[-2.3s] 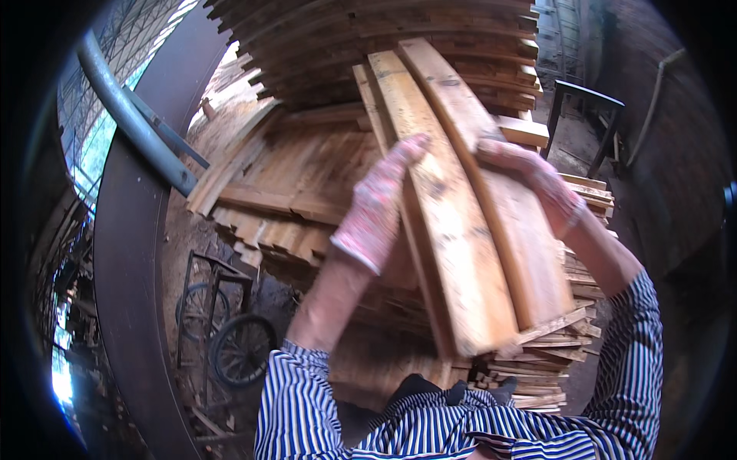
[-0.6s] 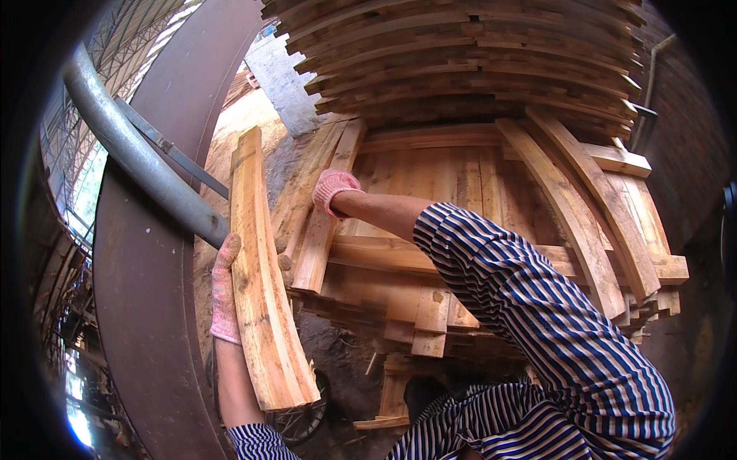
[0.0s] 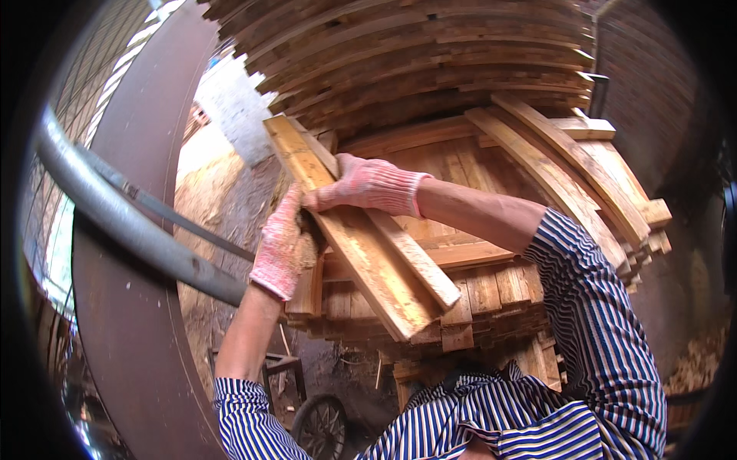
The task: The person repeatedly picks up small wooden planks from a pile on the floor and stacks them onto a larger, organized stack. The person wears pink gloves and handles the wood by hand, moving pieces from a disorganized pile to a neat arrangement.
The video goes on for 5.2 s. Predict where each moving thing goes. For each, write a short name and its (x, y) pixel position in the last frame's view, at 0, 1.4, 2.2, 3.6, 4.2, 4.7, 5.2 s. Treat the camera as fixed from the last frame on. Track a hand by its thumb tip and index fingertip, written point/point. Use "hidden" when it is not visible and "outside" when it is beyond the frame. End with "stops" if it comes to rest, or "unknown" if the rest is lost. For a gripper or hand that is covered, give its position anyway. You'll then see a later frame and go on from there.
bunch of yellowish wooden planks: (357, 230) (339, 224) stops
bunch of pale brown wooden planks: (558, 172) (558, 172) (556, 154) (561, 143) (504, 183) (385, 218) (377, 229)
left hand: (293, 181)/(317, 178) (295, 188)/(307, 199) (281, 193)/(292, 197) (275, 196)/(280, 197) (276, 199)/(284, 205) (281, 196)/(291, 199) (314, 203)/(324, 204)
right hand: (313, 209)/(342, 179) (346, 189)/(364, 192) (560, 138)/(571, 135) (547, 143)/(550, 118) (471, 170)/(469, 134) (382, 178)/(406, 164) (362, 191)/(389, 157)

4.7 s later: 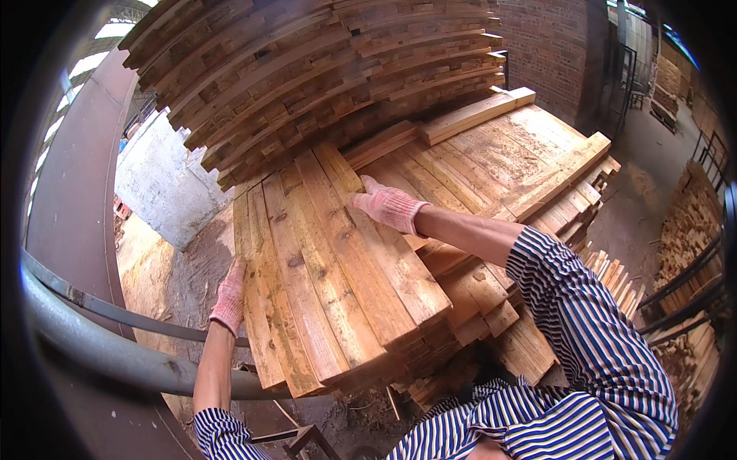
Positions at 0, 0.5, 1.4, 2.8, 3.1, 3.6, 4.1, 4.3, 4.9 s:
bunch of pale brown wooden planks: (371, 239) (337, 254) stops
bunch of light wooden planks: hidden hidden (639, 251) (614, 304) (617, 308) (617, 305) (635, 291) (646, 282) (649, 263)
bunch of orange-tan wooden planks: hidden hidden (646, 256) (619, 304) (621, 307) (618, 309) (618, 305) (628, 303) (631, 288)
left hand: (245, 254)/(256, 256) (289, 249)/(295, 249) (566, 295)/(556, 297) (599, 326)/(593, 336) (601, 324)/(599, 333) (603, 324)/(601, 329) (600, 321)/(594, 325) (606, 319)/(602, 322) (617, 296)/(615, 301)
right hand: (357, 198)/(371, 178) (350, 213)/(367, 169) (603, 292)/(605, 288) (612, 315)/(614, 318) (604, 323)/(610, 323) (607, 332)/(603, 339) (604, 323)/(600, 328) (611, 323)/(607, 324) (621, 304)/(613, 306)

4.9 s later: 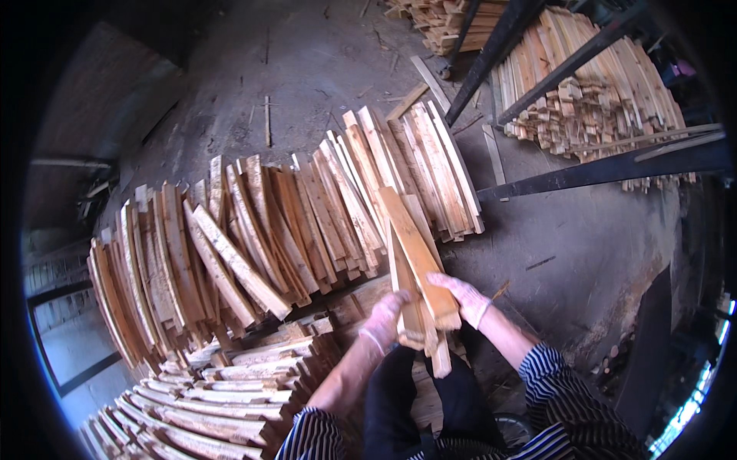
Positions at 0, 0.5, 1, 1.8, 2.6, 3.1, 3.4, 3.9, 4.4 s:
bunch of light wooden planks: (405, 282) outside hidden hidden hidden hidden hidden hidden hidden
bunch of orange-tan wooden planks: (419, 255) (277, 341) hidden hidden hidden hidden hidden hidden hidden
left hand: (413, 296)/(419, 297) (321, 380)/(338, 340) unknown
right hand: (434, 278)/(425, 280) (429, 450)/(418, 359) unknown

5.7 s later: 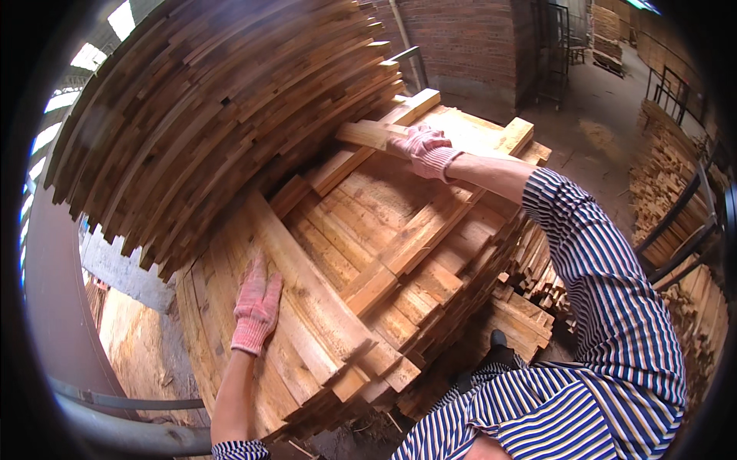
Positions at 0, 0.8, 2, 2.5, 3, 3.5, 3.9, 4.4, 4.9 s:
bunch of orange-tan wooden planks: (432, 153) (394, 207) (311, 241) stops
left hand: (278, 276)/(259, 254) (281, 273)/(262, 250) (316, 237)/(327, 227) (349, 236)/(339, 235) (579, 234)/(569, 240) (548, 288)/(544, 302) (567, 288)/(565, 296) (575, 288)/(571, 291) (575, 271)/(570, 282)
right hand: (398, 153)/(401, 141) (344, 189)/(336, 174) (375, 350)/(364, 311) (500, 298)/(490, 262) (543, 269)/(547, 264) (565, 315)/(570, 320) (577, 289)/(581, 301) (587, 283)/(579, 289) (582, 271)/(576, 279)

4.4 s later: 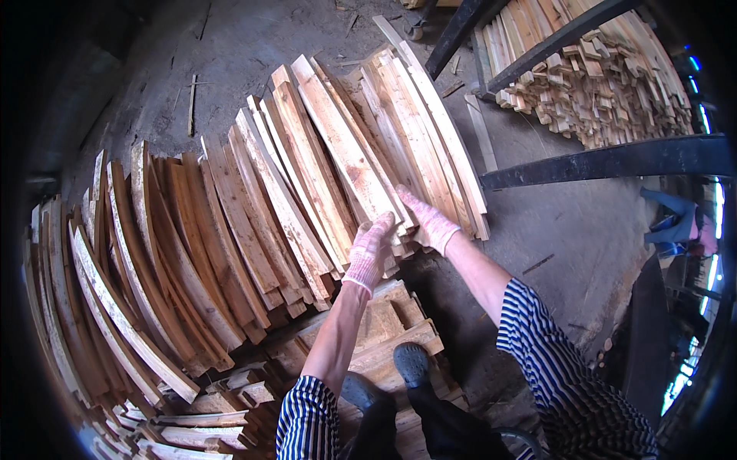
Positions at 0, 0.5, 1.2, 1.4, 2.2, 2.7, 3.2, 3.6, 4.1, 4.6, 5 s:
bunch of rough narrow wooden planks: (351, 147) (347, 156) (378, 355) outside hidden hidden hidden hidden hidden hidden hidden
reddish wooden plank: hidden (373, 164) (420, 349) outside hidden hidden hidden hidden hidden hidden hidden
pair of wooden planks: hidden hidden (361, 382) outside hidden hidden hidden hidden hidden hidden hidden
left hand: (384, 217)/(380, 218) (344, 211)/(361, 223) outside/(393, 406) unknown
right hand: (400, 189)/(392, 198) (365, 203)/(367, 207) (440, 449)/(421, 395) unknown

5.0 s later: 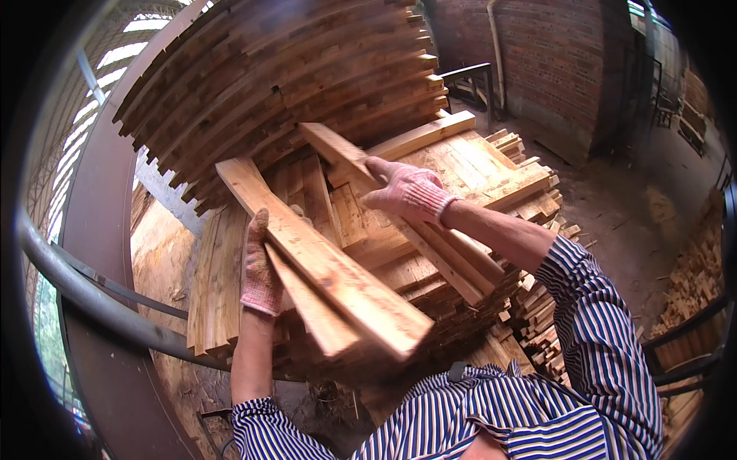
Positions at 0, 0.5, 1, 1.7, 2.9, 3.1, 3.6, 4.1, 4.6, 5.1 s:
bunch of rough narrow wooden planks: (409, 213) (351, 226) (347, 231) (347, 231) hidden hidden hidden hidden hidden hidden
pair of wooden planks: (317, 259) (304, 279) (276, 226) (232, 194) hidden hidden hidden hidden hidden hidden
left hand: (263, 216)/(288, 212) (271, 254)/(279, 237) (235, 222)/(268, 212) (297, 277)/(275, 243) (317, 323)/(288, 315) (377, 312)/(353, 290) (533, 307)/(537, 285) (538, 325)/(532, 319) (535, 277)/(524, 277) (523, 264)/(513, 249)
right hand: (366, 205)/(366, 166) (338, 194)/(342, 191) (274, 251)/(256, 207) (253, 194)/(230, 183) (326, 291)/(331, 261) (353, 307)/(364, 278) (538, 307)/(548, 297) (566, 348)/(568, 354) (579, 301)/(582, 304) (534, 253)/(548, 259)

